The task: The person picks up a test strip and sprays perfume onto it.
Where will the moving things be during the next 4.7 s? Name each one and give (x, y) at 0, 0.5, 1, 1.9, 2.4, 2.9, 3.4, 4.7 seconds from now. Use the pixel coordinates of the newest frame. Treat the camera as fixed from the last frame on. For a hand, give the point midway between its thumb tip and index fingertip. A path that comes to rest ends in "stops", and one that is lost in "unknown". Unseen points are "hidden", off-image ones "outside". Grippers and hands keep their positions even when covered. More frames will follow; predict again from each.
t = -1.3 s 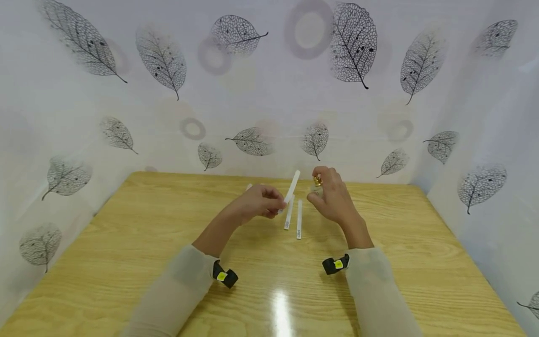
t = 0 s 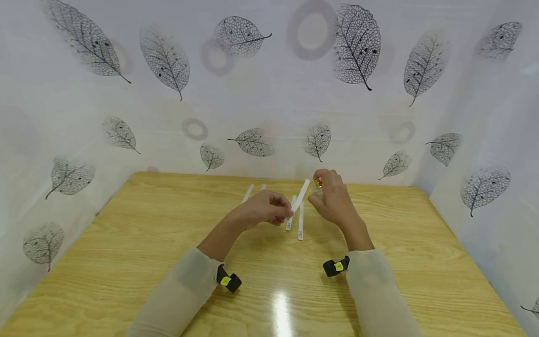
white paper test strip: (299, 199) (300, 200) (299, 201) (298, 203) (297, 203) (296, 203) (293, 201) (277, 197)
left hand: (291, 213) (292, 216) (291, 216) (291, 216) (291, 215) (291, 215) (287, 213) (273, 206)

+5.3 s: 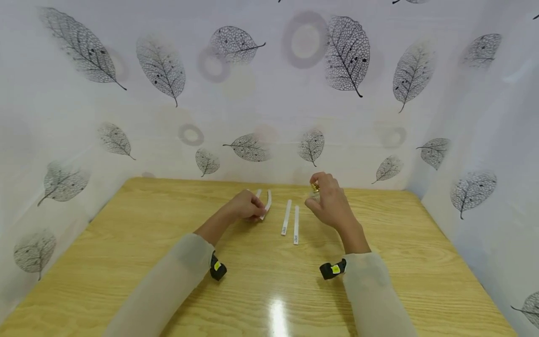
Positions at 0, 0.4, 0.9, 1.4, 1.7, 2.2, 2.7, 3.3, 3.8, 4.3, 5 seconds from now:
left hand: (264, 213) (264, 214) (263, 215) (261, 214) (264, 216) (276, 223) (283, 231) (285, 232) (285, 232) (279, 225) (275, 226)

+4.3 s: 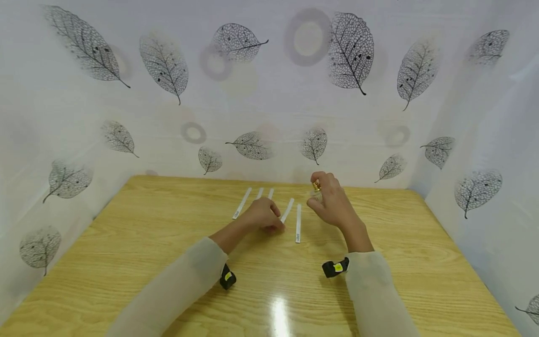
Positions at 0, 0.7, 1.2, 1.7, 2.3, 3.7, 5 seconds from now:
white paper test strip: (286, 213) (283, 213) (285, 213) (283, 205) (285, 202) (292, 206) (293, 207)

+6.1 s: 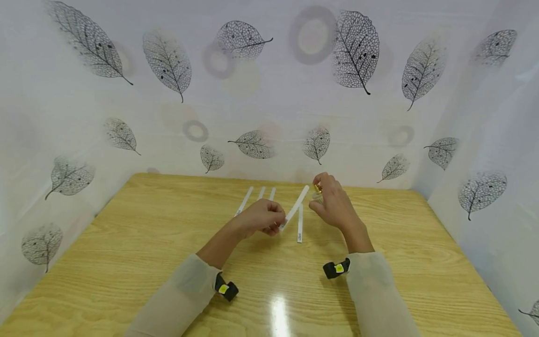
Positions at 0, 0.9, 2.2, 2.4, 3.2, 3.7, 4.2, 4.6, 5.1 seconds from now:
white paper test strip: (295, 208) (288, 203) stops
left hand: (284, 221) (280, 214) (279, 216) (278, 216) (281, 219) (289, 231) (298, 239) (300, 241) (295, 241)

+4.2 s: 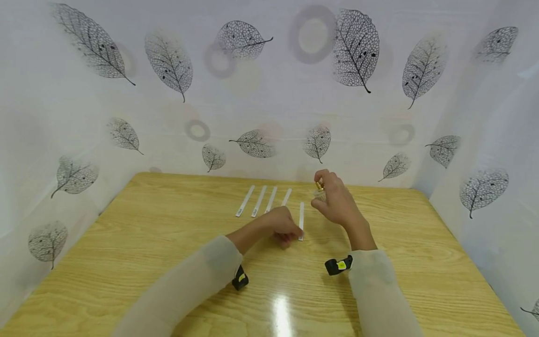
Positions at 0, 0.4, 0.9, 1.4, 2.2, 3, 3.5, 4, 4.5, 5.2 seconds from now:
white paper test strip: (302, 220) (302, 220) (300, 220) (296, 217) (295, 219) (296, 213) (296, 209) stops
left hand: (299, 238) (301, 239) (296, 239) (291, 233) (289, 233) (288, 224) (289, 219) stops

